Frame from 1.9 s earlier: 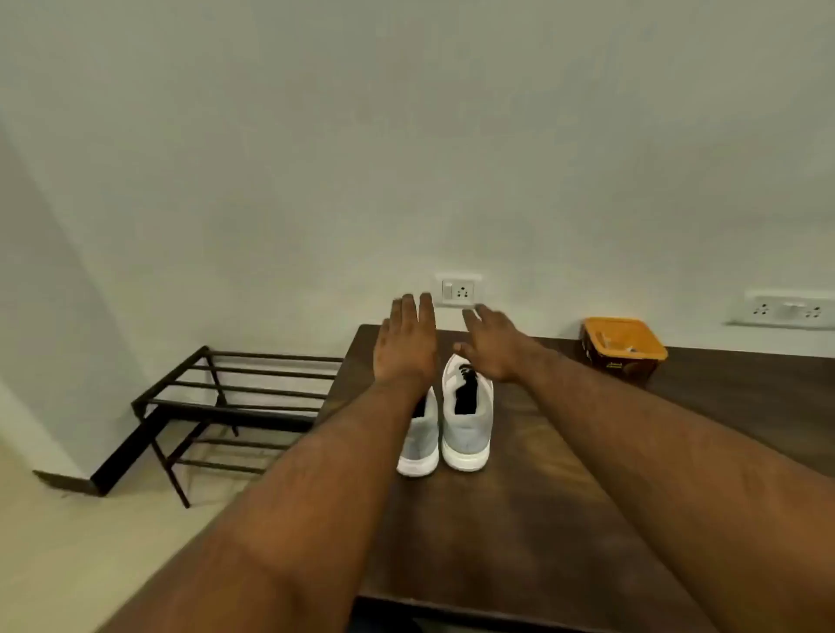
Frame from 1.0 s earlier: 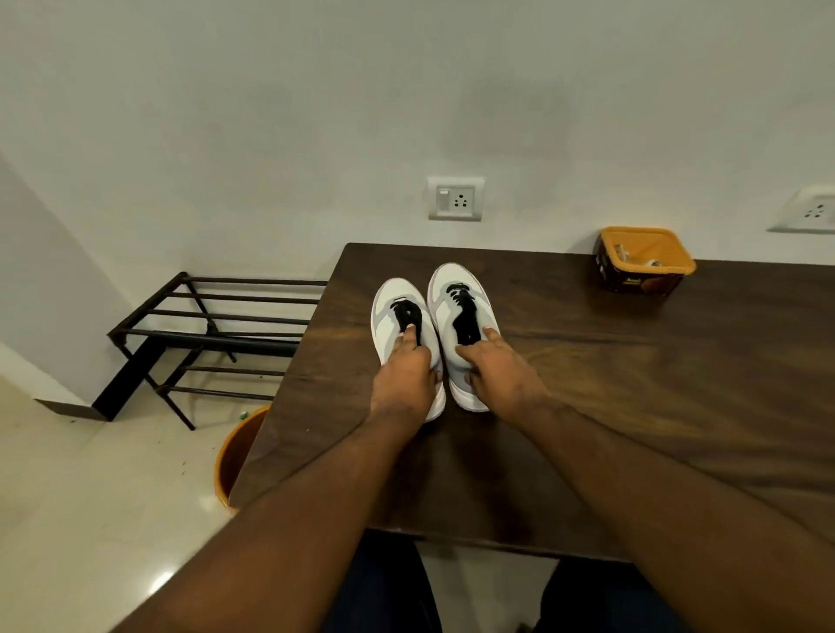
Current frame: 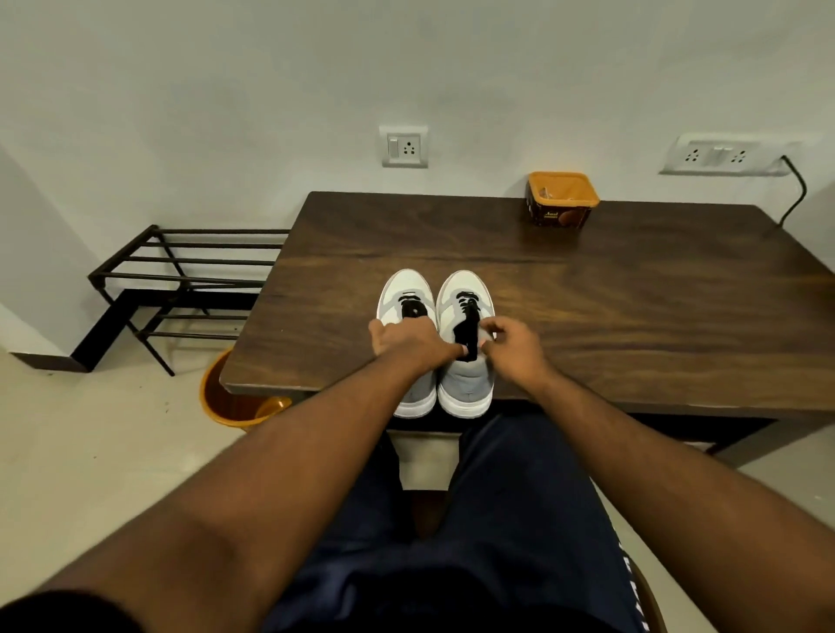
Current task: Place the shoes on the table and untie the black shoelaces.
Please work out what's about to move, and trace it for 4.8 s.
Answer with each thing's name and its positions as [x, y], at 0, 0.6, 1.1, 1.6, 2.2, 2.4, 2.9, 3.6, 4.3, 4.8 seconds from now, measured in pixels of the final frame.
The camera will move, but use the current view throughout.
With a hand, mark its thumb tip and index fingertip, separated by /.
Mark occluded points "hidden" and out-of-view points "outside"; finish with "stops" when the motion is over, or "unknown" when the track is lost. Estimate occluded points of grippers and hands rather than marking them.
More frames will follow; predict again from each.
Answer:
white and grey sneaker: [408, 337] [416, 268] [446, 296] [442, 313] [435, 329] [438, 333] [440, 344] [433, 366] stops
white and grey sneaker: [466, 341] [444, 327] [384, 322] [393, 327] [371, 318] [367, 315] [357, 317] stops
black shoelace: [411, 304] [426, 252] [448, 279] [445, 298] [439, 314] [440, 316] [438, 317] [432, 322] [436, 335] [435, 336]
left hand: [466, 344]/[427, 349] [408, 291]/[393, 287] [380, 250]/[397, 262] [388, 253]/[400, 235] [387, 327]/[359, 273] [382, 324]/[355, 272] [452, 342]/[427, 294] [423, 323]/[437, 321] [411, 331]/[410, 321] [430, 353]/[426, 362]
right hand: [482, 341]/[477, 328] [484, 297]/[464, 260] [443, 325]/[451, 269] [442, 336]/[459, 309] [432, 354]/[456, 327] [431, 358]/[453, 335] [431, 303]/[439, 310] [436, 324]/[440, 321] [482, 324]/[484, 313] [444, 351]/[444, 339]

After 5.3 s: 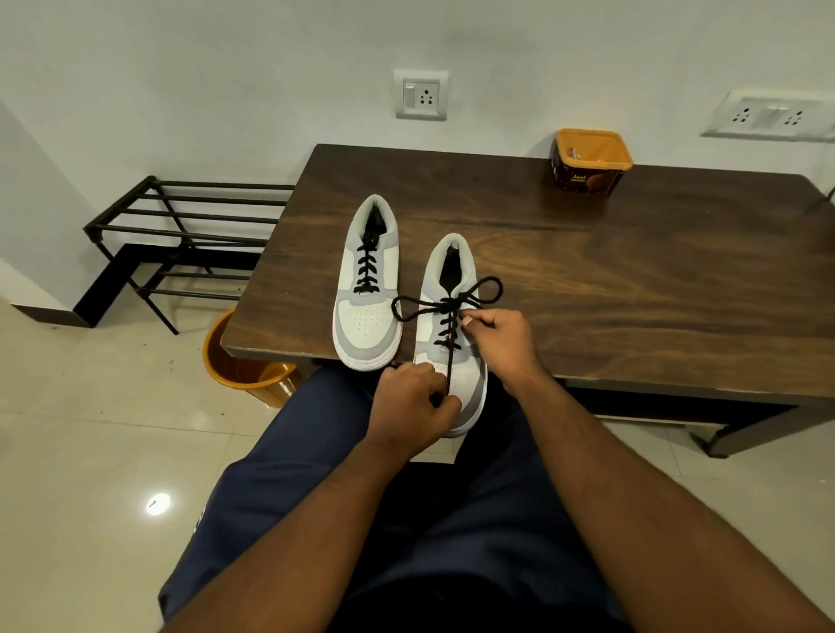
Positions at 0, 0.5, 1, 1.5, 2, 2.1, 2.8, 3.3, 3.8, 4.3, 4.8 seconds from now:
left hand: [448, 394]/[431, 407] [456, 324]/[444, 345] [470, 320]/[453, 326] [435, 335]/[427, 340] [447, 330]/[440, 334] [444, 329]/[439, 326] [413, 323]/[415, 327] [442, 305]/[443, 313] [447, 303]/[443, 313] [424, 296]/[427, 274] [448, 313]/[443, 292]
right hand: [465, 318]/[459, 314] [472, 295]/[474, 265] [473, 266]/[463, 262] [489, 260]/[491, 273] [522, 183]/[512, 182] [539, 174]/[532, 167] [476, 262]/[470, 266] [468, 282]/[461, 281] [467, 286]/[455, 285] [480, 276]/[475, 261] [457, 298]/[453, 299]

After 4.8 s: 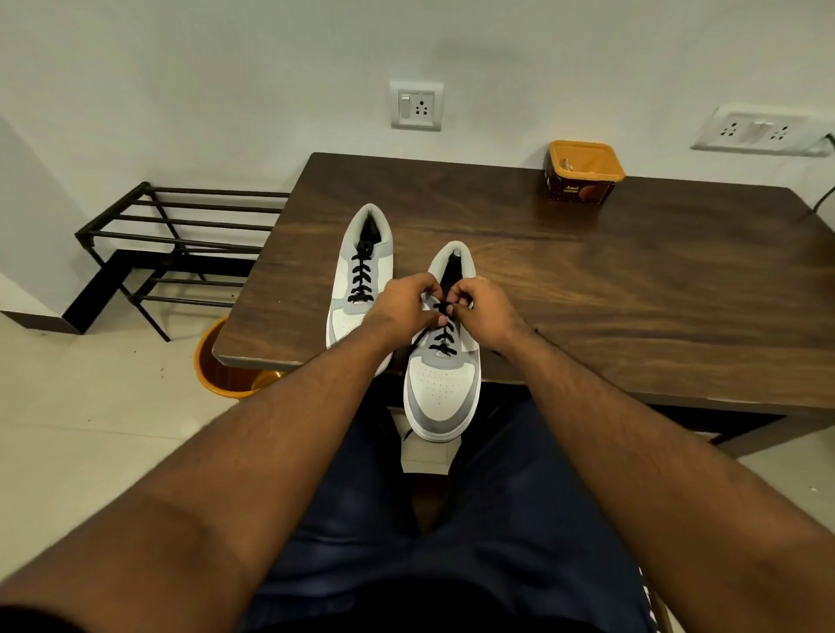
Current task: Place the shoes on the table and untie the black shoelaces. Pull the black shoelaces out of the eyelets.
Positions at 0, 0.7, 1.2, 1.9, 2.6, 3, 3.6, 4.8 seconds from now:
black shoelace: [445, 316] [443, 316] [439, 313] [442, 319] [438, 322] [432, 331] stops
left hand: [443, 323]/[438, 301] [434, 307]/[443, 297] [429, 285]/[426, 304] [309, 184]/[322, 197] [435, 320]/[434, 297] [413, 312]/[411, 304] stops
right hand: [452, 308]/[448, 308] [446, 311]/[452, 310] [453, 299]/[457, 302] [639, 171]/[627, 179] [445, 305]/[452, 313] [427, 305]/[423, 309] [423, 309]/[423, 315] [427, 305]/[427, 306]

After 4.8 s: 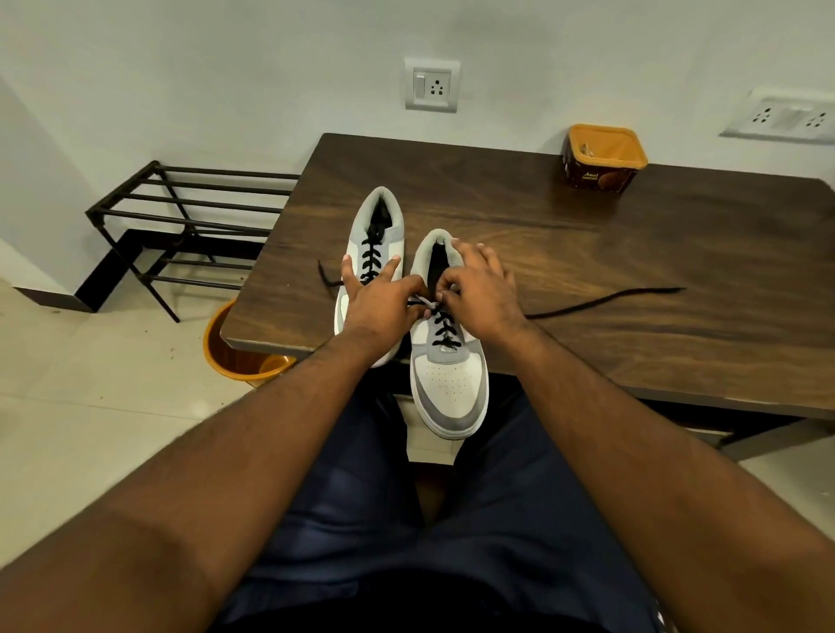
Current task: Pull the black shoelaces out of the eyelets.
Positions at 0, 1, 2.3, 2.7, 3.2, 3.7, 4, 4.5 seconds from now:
black shoelace: [445, 321] [444, 319] [469, 316] [453, 322] stops
left hand: [426, 301]/[423, 292] [427, 302]/[424, 294] [439, 287]/[445, 289] [445, 296]/[447, 302] [464, 297]/[450, 307] [443, 263]/[436, 255] [448, 273]/[452, 282] [442, 285]/[445, 282]
right hand: [436, 292]/[436, 293] [437, 292]/[431, 292] [497, 265]/[500, 234] [451, 294]/[449, 290] [467, 301]/[460, 292] [463, 303]/[450, 296] stops

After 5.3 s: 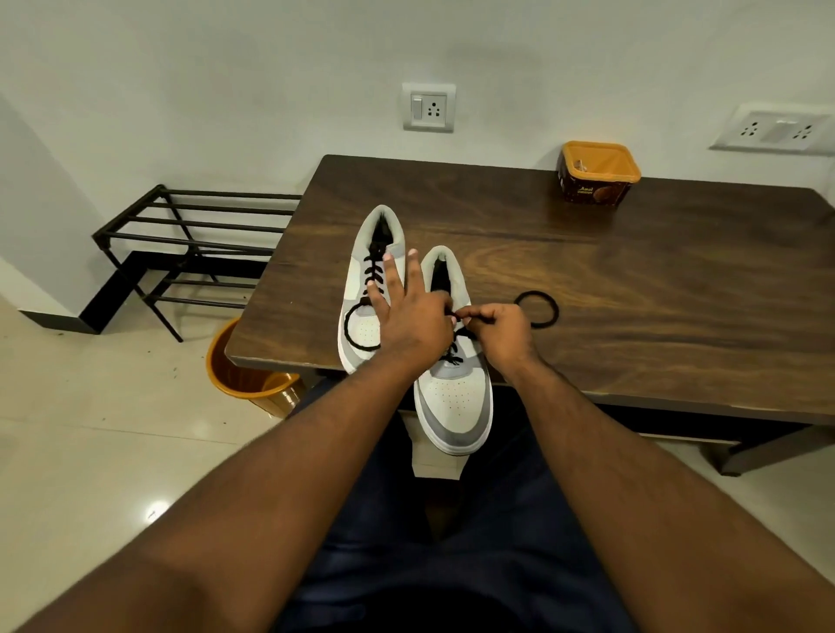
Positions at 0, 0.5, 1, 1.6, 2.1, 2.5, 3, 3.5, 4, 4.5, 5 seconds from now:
black shoelace: [453, 342] [446, 336] [447, 340] [445, 343] [446, 338] [449, 336] [450, 333] [450, 334] [446, 341] [472, 326] [451, 344]
left hand: [454, 312]/[451, 308] [404, 276]/[406, 273] [410, 304]/[385, 248] [442, 344]/[424, 322] [443, 344]/[424, 323] [449, 341]/[429, 321] [448, 339]/[426, 321] [445, 340]/[425, 320] [443, 344]/[425, 323] stops
right hand: [467, 323]/[453, 315] [464, 319]/[453, 313] [462, 317]/[452, 310] [447, 325]/[441, 326] [453, 317]/[447, 314] [461, 312]/[457, 315] [484, 297]/[478, 302] [473, 289]/[469, 289] [440, 330]/[437, 319] [541, 254]/[549, 244] [442, 324]/[440, 324]

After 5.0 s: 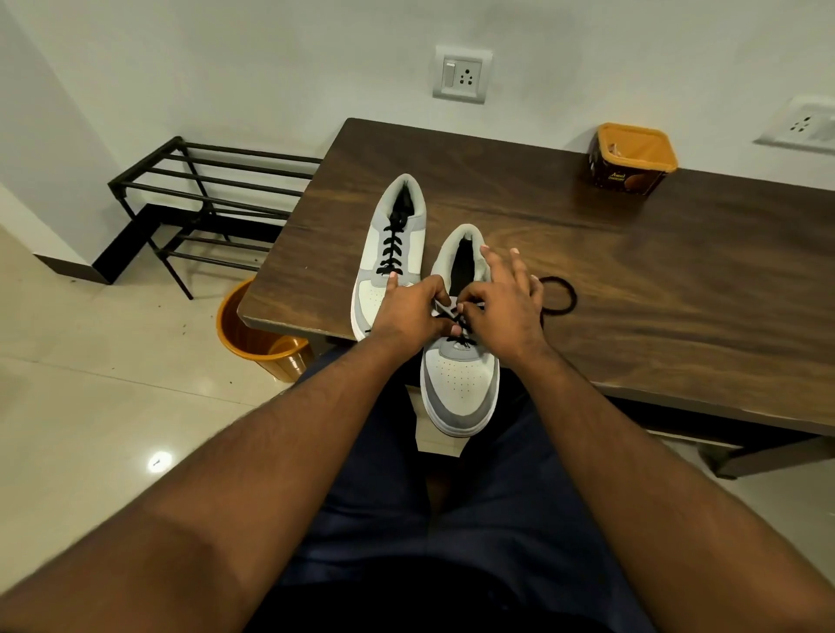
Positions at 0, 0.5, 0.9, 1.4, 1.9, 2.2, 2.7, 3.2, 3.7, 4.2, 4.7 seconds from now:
black shoelace: [467, 324] [514, 307] [501, 326] [541, 322] [544, 322] [540, 323] [533, 323] [515, 313] [474, 304] [470, 316] [469, 323]
left hand: [460, 325]/[442, 303] [459, 321]/[440, 296] [470, 306]/[466, 295] [471, 302]/[469, 308] [469, 300]/[467, 285] [463, 293]/[470, 299] [474, 300]/[469, 304] [441, 240]/[423, 221] [376, 226]/[392, 220] [466, 288]/[463, 295] [457, 327]/[462, 262]
right hand: [459, 302]/[457, 302] [592, 231]/[585, 230] [521, 296]/[524, 283] [464, 327]/[485, 307] [463, 327]/[484, 304] [462, 329]/[490, 314] [467, 326]/[481, 307] [462, 324]/[481, 307] [466, 321]/[479, 305] [465, 324]/[478, 305] [483, 319]/[489, 299]

